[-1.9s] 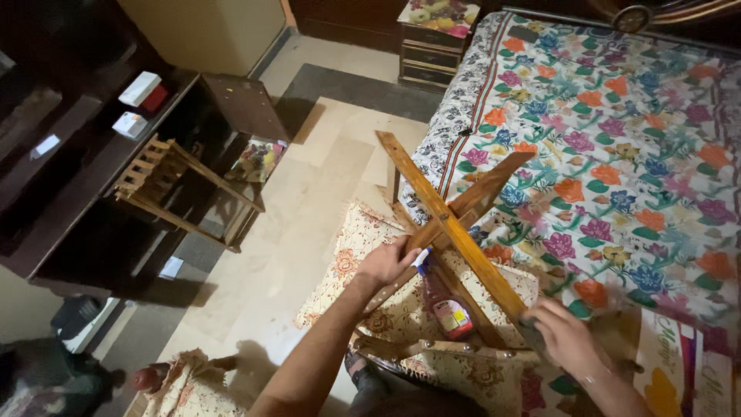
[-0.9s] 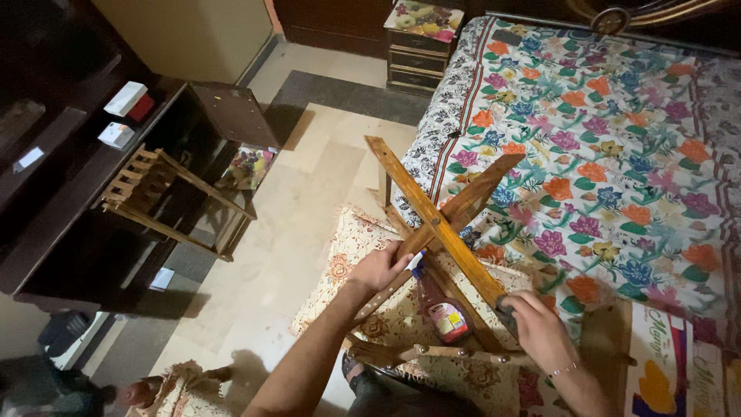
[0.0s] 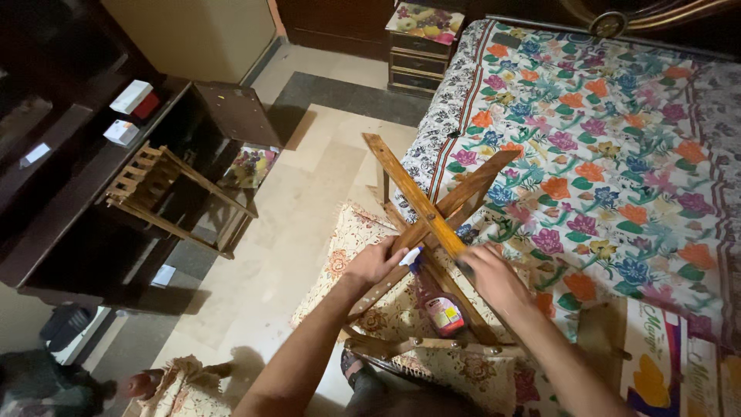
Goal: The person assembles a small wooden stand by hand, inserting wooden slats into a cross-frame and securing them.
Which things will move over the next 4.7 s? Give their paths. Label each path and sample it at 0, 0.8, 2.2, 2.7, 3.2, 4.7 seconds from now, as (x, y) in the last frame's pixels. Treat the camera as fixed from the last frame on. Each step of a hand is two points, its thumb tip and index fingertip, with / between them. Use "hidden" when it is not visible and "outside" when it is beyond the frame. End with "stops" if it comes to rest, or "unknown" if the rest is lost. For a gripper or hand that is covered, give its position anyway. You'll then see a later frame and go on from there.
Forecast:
small dark gray scrubbing pad: (465, 268) hidden hidden (536, 344) (432, 221) (448, 241)
right hand: (480, 270)/(462, 258) (459, 253)/(443, 240) (450, 241)/(433, 231) (556, 360)/(531, 337) (451, 238)/(432, 227) (465, 243)/(446, 237)

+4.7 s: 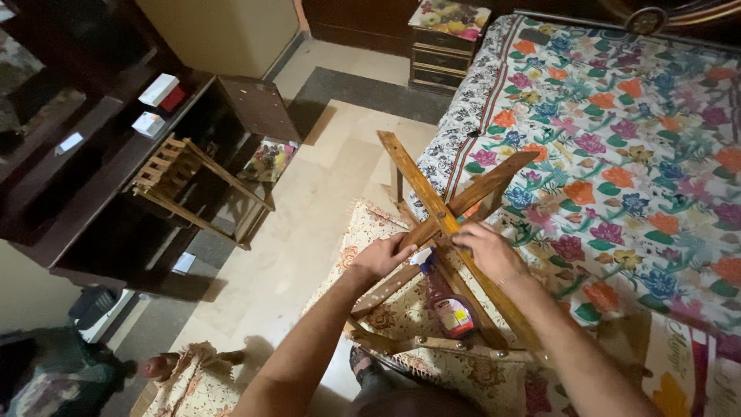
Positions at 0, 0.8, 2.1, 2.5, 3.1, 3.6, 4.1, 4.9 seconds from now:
small dark gray scrubbing pad: (460, 242) (523, 356) hidden hidden (375, 272) (364, 274) (372, 272) (385, 269)
left hand: (415, 248)/(406, 236) (414, 250)/(405, 238) (319, 268)/(357, 287) (314, 265)/(361, 284) (319, 261)/(362, 282) (318, 261)/(363, 283) (319, 258)/(364, 280) (308, 265)/(360, 270)
right hand: (477, 244)/(457, 238) (541, 364)/(512, 367) (407, 251)/(401, 245) (401, 255)/(391, 247) (382, 281)/(372, 272) (377, 281)/(368, 274) (363, 284)/(357, 284) (382, 277)/(375, 273)

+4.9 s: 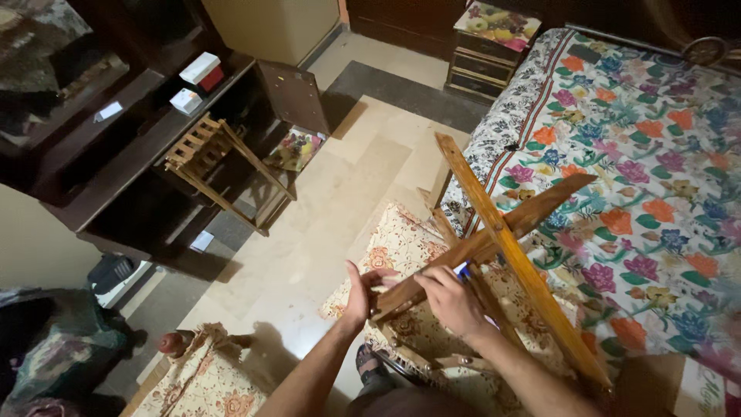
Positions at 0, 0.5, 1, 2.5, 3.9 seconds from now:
small dark gray scrubbing pad: (420, 276) (374, 309) hidden hidden (441, 313)
left hand: (344, 263)/(393, 273) (319, 272)/(370, 262) (331, 272)/(383, 272) (341, 270)/(387, 279) (337, 274)/(383, 283)
right hand: (417, 283)/(410, 278) (385, 323)/(375, 313) (462, 254)/(451, 238) (458, 246)/(450, 243) (446, 300)/(437, 288)

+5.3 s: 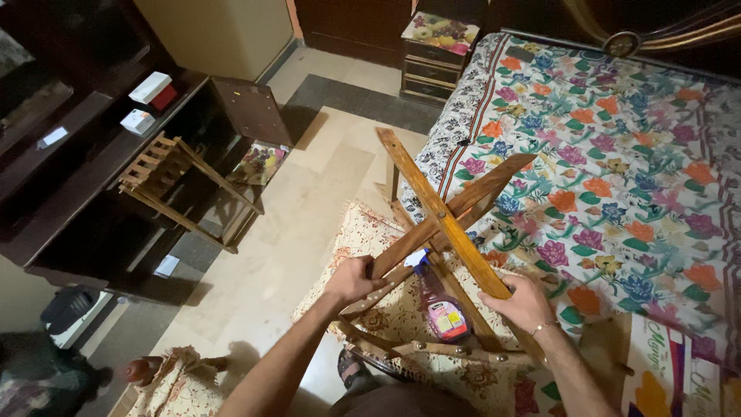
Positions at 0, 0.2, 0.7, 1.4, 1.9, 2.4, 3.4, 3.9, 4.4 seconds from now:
wooden cross-leg folding stand: (443, 257) (447, 258) (453, 251) (447, 274) (447, 281) (450, 282) (467, 274) (455, 278) (449, 279)
small dark gray scrubbing pad: (509, 290) (517, 296) (528, 306) hidden hidden hidden hidden hidden hidden
left hand: (386, 283)/(374, 277) (387, 288)/(371, 279) (392, 284)/(377, 268) (371, 321)/(365, 300) (382, 335)/(366, 315) (404, 237)/(414, 229) (456, 326)/(455, 313) (433, 354)/(444, 314) (346, 231)/(384, 240)
right hand: (481, 297)/(492, 290) (486, 305)/(496, 296) (494, 306)/(518, 302) (485, 354)/(505, 345) (478, 373)/(500, 362) (487, 374)/(505, 366) (523, 293)/(523, 279) (503, 337)/(498, 321) (589, 315)/(549, 307)

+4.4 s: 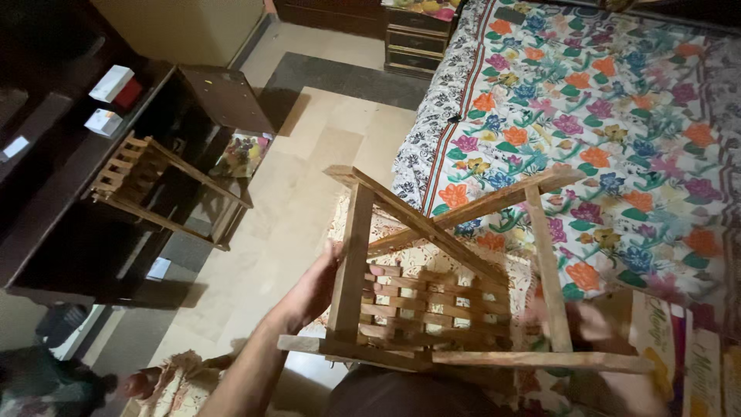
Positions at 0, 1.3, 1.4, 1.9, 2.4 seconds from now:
wooden cross-leg folding stand: (440, 284) (458, 257) (452, 263) (449, 267) (444, 273)
small dark gray scrubbing pad: hidden (555, 310) (544, 313) (532, 313) hidden
left hand: (326, 240)/(369, 244) (382, 215)/(388, 219) (379, 222)/(384, 217) (370, 224)/(383, 233) (365, 219)/(386, 228)
right hand: (587, 316)/(545, 307) (574, 250)/(551, 226) (558, 259)/(536, 238) (543, 265)/(524, 248) (574, 298)/(534, 285)

